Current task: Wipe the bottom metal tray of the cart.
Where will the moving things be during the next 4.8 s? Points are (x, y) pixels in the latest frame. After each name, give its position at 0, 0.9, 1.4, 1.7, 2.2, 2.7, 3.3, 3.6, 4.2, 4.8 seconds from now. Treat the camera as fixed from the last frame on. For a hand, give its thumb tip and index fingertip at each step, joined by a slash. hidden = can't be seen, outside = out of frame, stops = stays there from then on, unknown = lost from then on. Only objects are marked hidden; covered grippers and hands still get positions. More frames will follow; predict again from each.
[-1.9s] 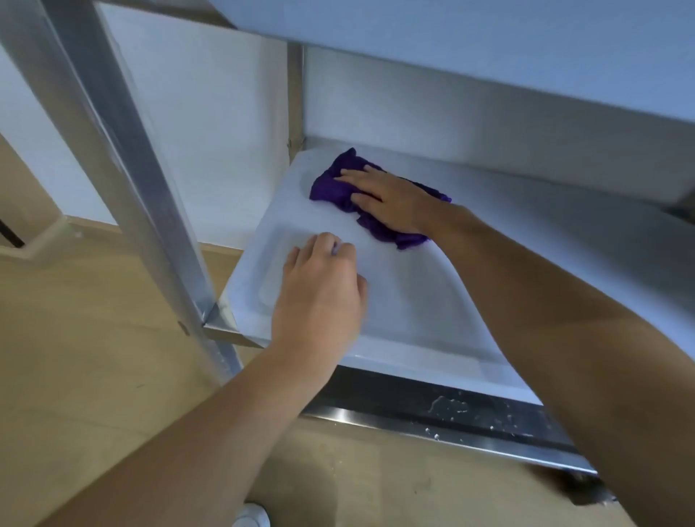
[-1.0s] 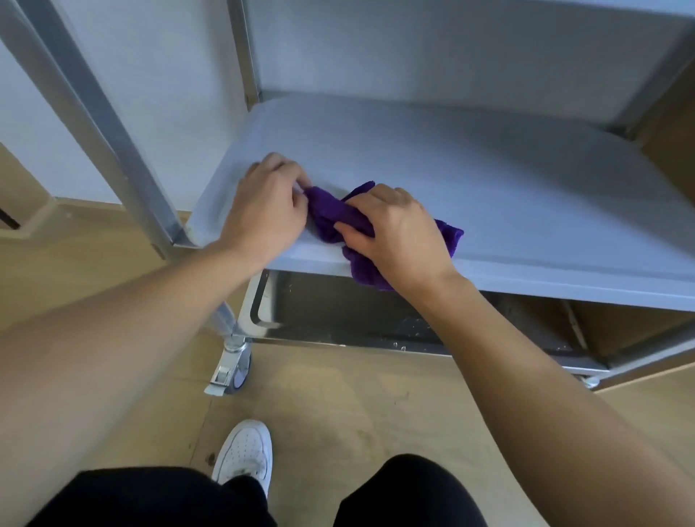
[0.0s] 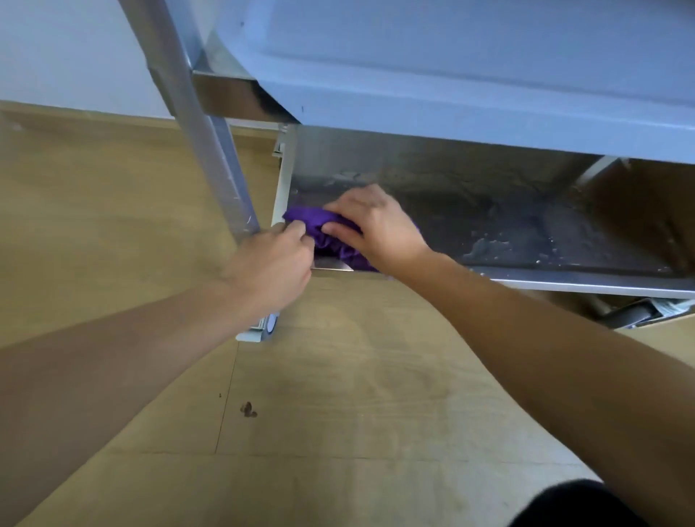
purple cleaning cloth: (332, 234) (317, 209) (349, 193) (339, 201) (368, 216) (375, 210) (398, 219) (474, 230) (496, 231) (416, 226)
left hand: (291, 270)/(289, 266) (292, 268)/(303, 264) (293, 267)/(304, 262) (309, 230)/(312, 221) (313, 216)/(315, 201) (293, 223)/(291, 187) (336, 222)/(330, 191) (375, 238)/(370, 213) (370, 235)/(368, 212) (368, 235)/(364, 211)
right hand: (325, 222)/(329, 213) (304, 214)/(292, 186) (337, 190)/(332, 163) (338, 204)/(318, 180) (348, 223)/(342, 192) (367, 211)/(359, 185) (392, 224)/(380, 197) (466, 227)/(466, 199) (490, 227)/(490, 200) (405, 229)/(399, 200)

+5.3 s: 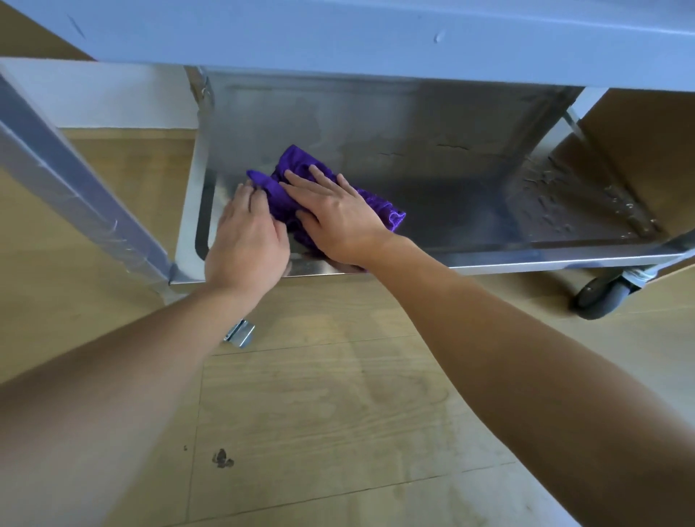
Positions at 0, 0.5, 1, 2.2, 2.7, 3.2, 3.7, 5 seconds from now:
purple cleaning cloth: (315, 199) (338, 177) (392, 176) (440, 179) (483, 201) (540, 203) (613, 214) (437, 189)
left hand: (268, 219)/(261, 202) (287, 220)/(281, 191) (293, 228)/(285, 215) (397, 221)/(391, 188) (456, 221)/(441, 200) (492, 229)/(477, 200) (490, 229)/(478, 202) (390, 221)/(390, 203)
right hand: (302, 208)/(285, 179) (319, 178)/(311, 147) (387, 167)/(382, 144) (437, 173)/(428, 151) (476, 202)/(466, 176) (530, 202)/(524, 174) (611, 204)/(607, 181) (431, 189)/(421, 163)

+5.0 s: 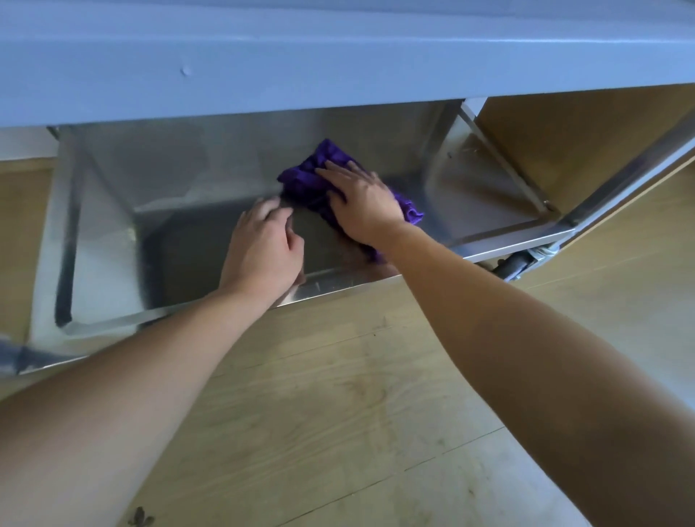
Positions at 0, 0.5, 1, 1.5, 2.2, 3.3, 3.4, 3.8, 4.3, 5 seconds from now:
purple cleaning cloth: (340, 190) (279, 181) (237, 186) (281, 164) (441, 152) (475, 140) (458, 136) (428, 128) (437, 107) (467, 119)
left hand: (289, 230)/(289, 211) (181, 247)/(188, 223) (218, 245)/(202, 220) (295, 207)/(286, 200) (393, 197)/(379, 178) (400, 196)/(379, 179) (400, 196)/(380, 179) stops
right hand: (332, 192)/(321, 166) (263, 184)/(264, 153) (221, 192)/(220, 163) (279, 161)/(264, 143) (431, 149)/(423, 134) (463, 137)/(465, 126) (445, 132)/(444, 122) (418, 125)/(411, 107) (423, 108)/(422, 88) (453, 116)/(454, 98)

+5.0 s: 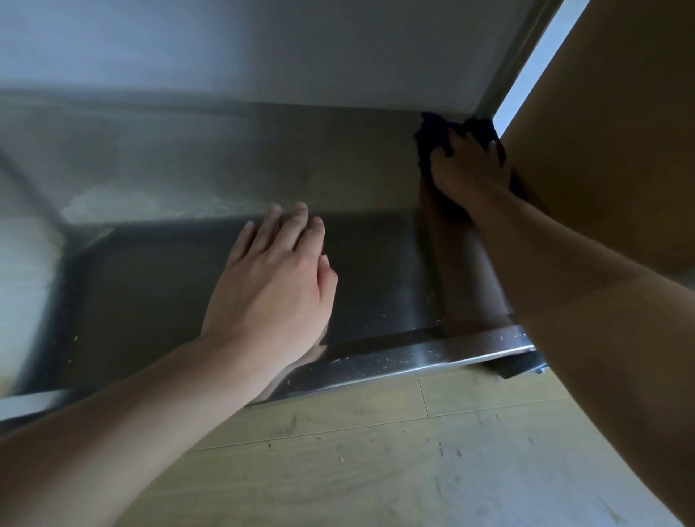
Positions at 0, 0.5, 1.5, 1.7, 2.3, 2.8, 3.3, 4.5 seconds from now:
purple cleaning cloth: (463, 159) (391, 161) (389, 171) (361, 155) (175, 167) (303, 162) (81, 185) (456, 276)
left hand: (318, 258)/(311, 225) (304, 255)/(309, 223) (173, 263)/(185, 235) (105, 238)/(127, 213) (34, 257)/(54, 234) outside/(7, 233) outside (281, 321)/(286, 269)
right hand: (441, 152)/(450, 130) (376, 165)/(387, 151) (366, 161)/(375, 135) (339, 148)/(353, 122) (148, 164)/(155, 133) (268, 155)/(296, 139) (57, 183)/(82, 149) (457, 287)/(462, 247)

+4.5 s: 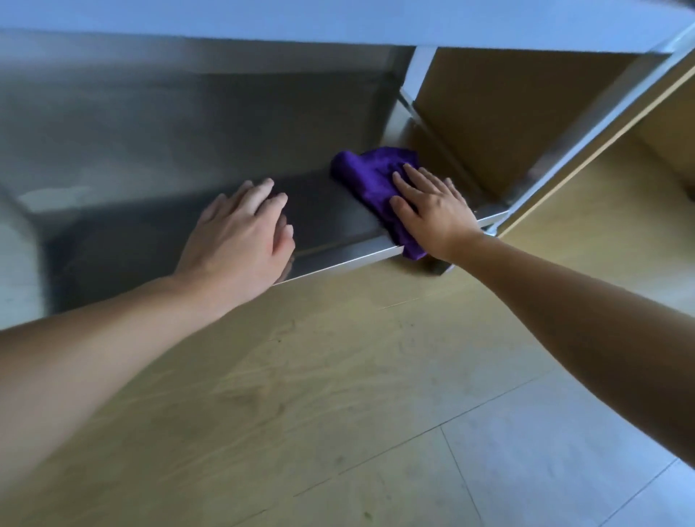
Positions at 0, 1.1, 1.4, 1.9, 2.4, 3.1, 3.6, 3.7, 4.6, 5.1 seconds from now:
purple cleaning cloth: (393, 192) (416, 132) (396, 116) (281, 122) (222, 156) (75, 212) outside outside outside (200, 123)
left hand: (282, 227)/(277, 196) (291, 218)/(293, 197) (290, 218)/(294, 195) (288, 221)/(293, 194) (12, 302)/(14, 276) outside outside outside outside outside
right hand: (394, 197)/(395, 173) (411, 131)/(412, 113) (387, 113)/(390, 96) (265, 127)/(258, 104) (200, 167)/(194, 138) (63, 234)/(60, 192) outside outside outside (165, 120)/(186, 98)

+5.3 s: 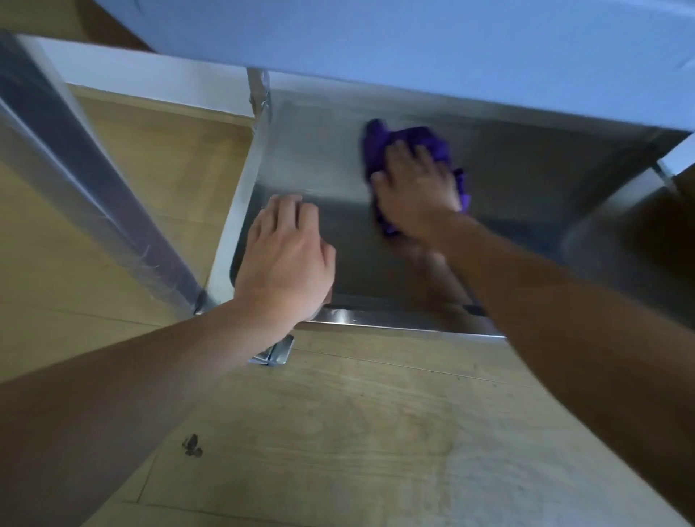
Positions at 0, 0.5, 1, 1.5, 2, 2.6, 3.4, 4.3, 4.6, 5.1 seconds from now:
purple cleaning cloth: (410, 172) (447, 182) (432, 205) (445, 233) (552, 239) (661, 254) (623, 261) (493, 284) (412, 284) (395, 309)
left hand: (316, 244)/(306, 225) (320, 243)/(307, 232) (329, 247)/(312, 236) (418, 269)/(415, 239) (478, 285)/(468, 256) (475, 292)/(459, 265) (475, 289)/(469, 263) (359, 300)/(367, 305) (308, 309)/(314, 308) (317, 322)/(318, 323)
right hand: (380, 173)/(394, 150) (427, 184)/(435, 159) (422, 211)/(422, 178) (435, 248)/(432, 208) (521, 235)/(532, 203) (647, 254)/(652, 228) (620, 274)/(628, 232) (452, 314)/(445, 287) (377, 336)/(366, 304) (391, 358)/(391, 312)

